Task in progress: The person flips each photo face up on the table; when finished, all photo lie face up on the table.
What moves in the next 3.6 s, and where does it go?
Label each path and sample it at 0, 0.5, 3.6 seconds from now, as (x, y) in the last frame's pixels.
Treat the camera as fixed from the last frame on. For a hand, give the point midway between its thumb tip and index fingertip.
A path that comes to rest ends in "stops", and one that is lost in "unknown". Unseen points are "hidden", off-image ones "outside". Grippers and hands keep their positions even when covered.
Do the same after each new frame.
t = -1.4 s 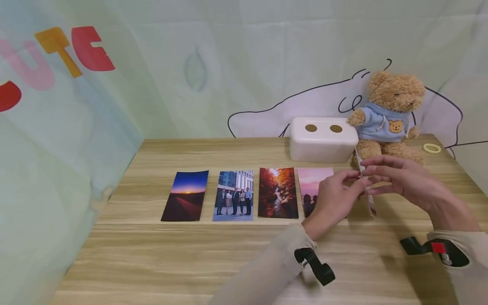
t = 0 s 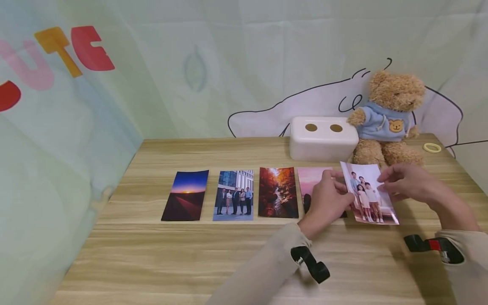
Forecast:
left hand: (338, 186) (344, 202) unknown

